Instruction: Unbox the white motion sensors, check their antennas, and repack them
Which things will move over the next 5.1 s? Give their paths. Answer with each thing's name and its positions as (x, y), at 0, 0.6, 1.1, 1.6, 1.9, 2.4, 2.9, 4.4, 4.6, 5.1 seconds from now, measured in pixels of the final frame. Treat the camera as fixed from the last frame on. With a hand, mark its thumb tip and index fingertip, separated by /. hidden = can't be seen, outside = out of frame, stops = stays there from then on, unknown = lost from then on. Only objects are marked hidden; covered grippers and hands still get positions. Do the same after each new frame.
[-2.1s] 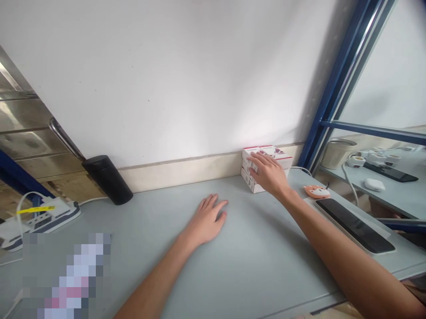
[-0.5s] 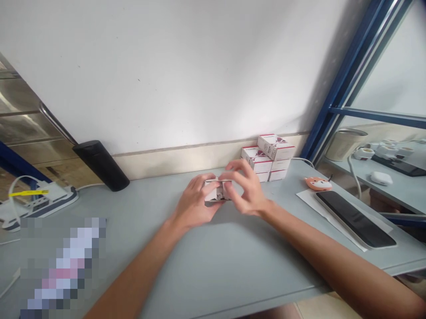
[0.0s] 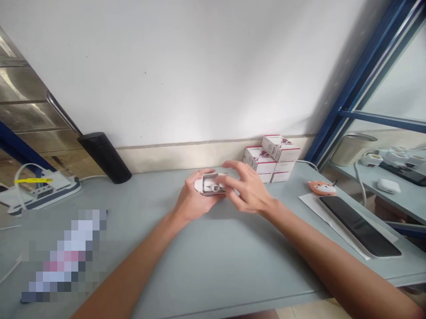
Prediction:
small white and red cardboard box: (212, 185) (212, 185) (212, 180) (215, 180) (218, 179) (218, 179) (213, 179) (210, 182) (210, 183) (215, 179)
small white mounting bracket: (216, 187) (215, 185) (214, 183) (224, 171) (262, 151) (262, 154) stops
left hand: (223, 195)/(207, 175) (214, 187)/(217, 181) (208, 185)/(213, 180) (210, 184)/(214, 178) (209, 186)/(214, 182) (209, 186)/(213, 182) (212, 185)/(214, 175) (212, 187)/(198, 168) (212, 187)/(197, 169) (213, 186)/(212, 176)
right hand: (230, 186)/(218, 182) (224, 182)/(220, 176) (219, 183)/(220, 185) (228, 174)/(229, 170) (261, 147)/(261, 142) (262, 151)/(257, 152) (235, 178)/(219, 180) (273, 155)/(258, 152) (276, 156)/(259, 148) (233, 172)/(224, 171)

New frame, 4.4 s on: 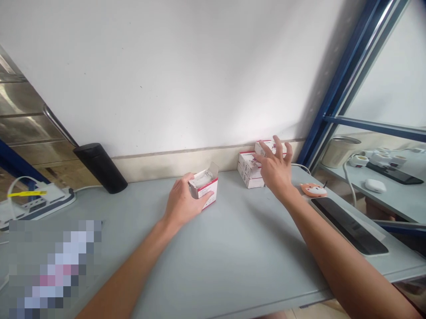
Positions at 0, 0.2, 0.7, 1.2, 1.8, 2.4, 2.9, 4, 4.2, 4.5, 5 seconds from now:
small white and red cardboard box: (204, 189) (204, 190) (209, 186) (211, 190) (213, 192) (204, 183) (178, 189) stops
white motion sensor with telescopic antenna: hidden hidden hidden hidden hidden (229, 176) (228, 181) (215, 191) (210, 188) (214, 193) (226, 207)
clear plastic bag: hidden hidden hidden hidden hidden (231, 174) (228, 176) (236, 154) (232, 168) (227, 182) (227, 182)
left hand: (207, 194)/(193, 176) (207, 193)/(193, 176) (208, 193)/(207, 183) (205, 194)/(215, 189) (214, 194)/(220, 180) (196, 190)/(206, 173) (224, 204)/(224, 178) (220, 200)/(215, 181) (214, 192)/(204, 176) (217, 199)/(210, 178) (230, 208)/(230, 198)
right hand: (265, 160)/(251, 158) (268, 161)/(252, 154) (227, 178)/(218, 178) (217, 182)/(216, 181) (221, 176)/(222, 179) (243, 160)/(240, 161) (239, 163)/(241, 167) (244, 166)/(243, 163) (232, 179)/(225, 171) (222, 172)/(216, 181) (250, 150)/(246, 154)

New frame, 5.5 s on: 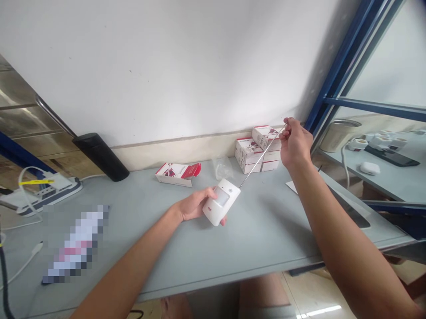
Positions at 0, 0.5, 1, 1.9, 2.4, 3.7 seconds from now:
white motion sensor with telescopic antenna: (221, 202) (222, 200) (224, 201) (230, 202) (235, 196) (228, 195)
left hand: (219, 197)/(227, 201) (220, 199)/(230, 196) (224, 198)/(232, 198) (232, 201)/(235, 200) (235, 193)/(240, 180) (226, 189)/(235, 181)
right hand: (287, 115)/(286, 122) (288, 116)/(288, 126) (288, 121)/(289, 130) (292, 122)/(291, 128) (306, 121)/(299, 126) (303, 121)/(295, 127)

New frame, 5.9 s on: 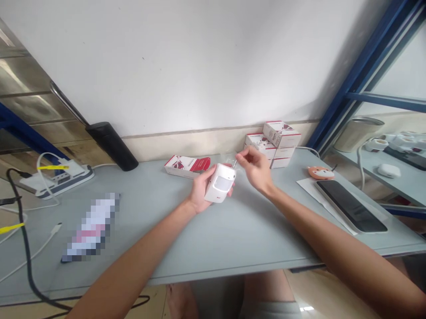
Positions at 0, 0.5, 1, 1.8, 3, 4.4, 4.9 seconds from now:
white motion sensor with telescopic antenna: (220, 183) (200, 164) (199, 165) (206, 177) (213, 177) (229, 166) (227, 169)
clear plastic bag: (228, 159) (228, 159) (237, 159) (246, 151) (221, 152) (227, 162) (228, 167)
left hand: (217, 164)/(233, 167) (191, 149)/(207, 151) (192, 150)/(204, 151) (205, 158)/(220, 162) (212, 159)/(219, 165) (229, 180)/(226, 172) (231, 178)/(224, 166)
right hand: (237, 154)/(243, 162) (228, 170)/(221, 158) (233, 157)/(231, 157) (261, 137)/(253, 137) (222, 168)/(218, 169) (230, 183)/(226, 175) (229, 190)/(224, 178)

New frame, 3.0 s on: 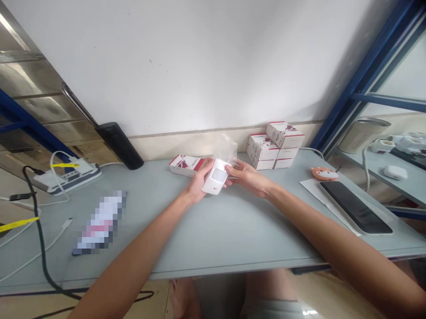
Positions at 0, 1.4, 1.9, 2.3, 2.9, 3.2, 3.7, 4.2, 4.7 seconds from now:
white motion sensor with telescopic antenna: (216, 176) (232, 166) (230, 168) (230, 168) (224, 164) (218, 161) (215, 158) (224, 156) (224, 163)
clear plastic bag: (226, 152) (231, 161) (231, 166) (231, 167) (225, 163) (221, 158) (217, 157) (225, 155) (226, 163)
left hand: (216, 158)/(223, 164) (232, 179)/(229, 171) (234, 177)/(227, 166) (234, 177)/(225, 164) (227, 167)/(217, 158) (217, 156)/(212, 153) (212, 153)/(206, 151) (225, 167)/(207, 142) (227, 174)/(219, 155)
right hand: (226, 168)/(221, 168) (233, 182)/(229, 174) (232, 189)/(227, 177) (232, 188)/(230, 183) (235, 174)/(229, 167) (235, 161)/(231, 155) (229, 161)/(231, 157) (239, 159)/(246, 156) (239, 151)/(241, 157)

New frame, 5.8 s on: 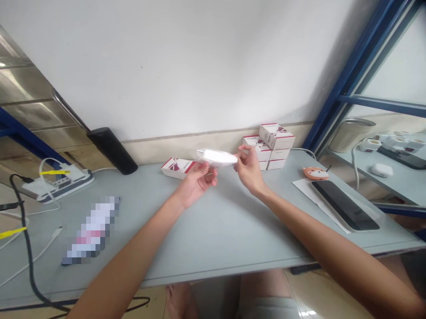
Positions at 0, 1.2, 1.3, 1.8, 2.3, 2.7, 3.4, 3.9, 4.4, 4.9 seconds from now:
small white and red cardboard box: (178, 167) (178, 167) (184, 167) (202, 172) (198, 178) (197, 181) (198, 180) (208, 176) (201, 178) (208, 185)
white motion sensor with telescopic antenna: (217, 158) (224, 168) (224, 169) (221, 165) (209, 169) (208, 171) hidden hidden (205, 168) hidden
clear plastic bag: (216, 158) (224, 167) (224, 168) (222, 164) (211, 166) (211, 165) hidden hidden (205, 167) hidden
left hand: (210, 161)/(212, 166) (205, 170)/(204, 154) (201, 173)/(200, 157) (197, 160)/(204, 168) (185, 153)/(187, 173) (185, 153)/(187, 173) (187, 153)/(193, 163) (204, 160)/(204, 151) (200, 168)/(201, 156) (205, 163)/(212, 161)
right hand: (233, 154)/(239, 152) (217, 185)/(221, 156) (218, 185)/(220, 157) (210, 182)/(228, 158) (211, 181)/(207, 168) (213, 186)/(194, 177) (203, 189)/(188, 171) (219, 180)/(204, 156) (218, 174)/(212, 158) (221, 167)/(224, 162)

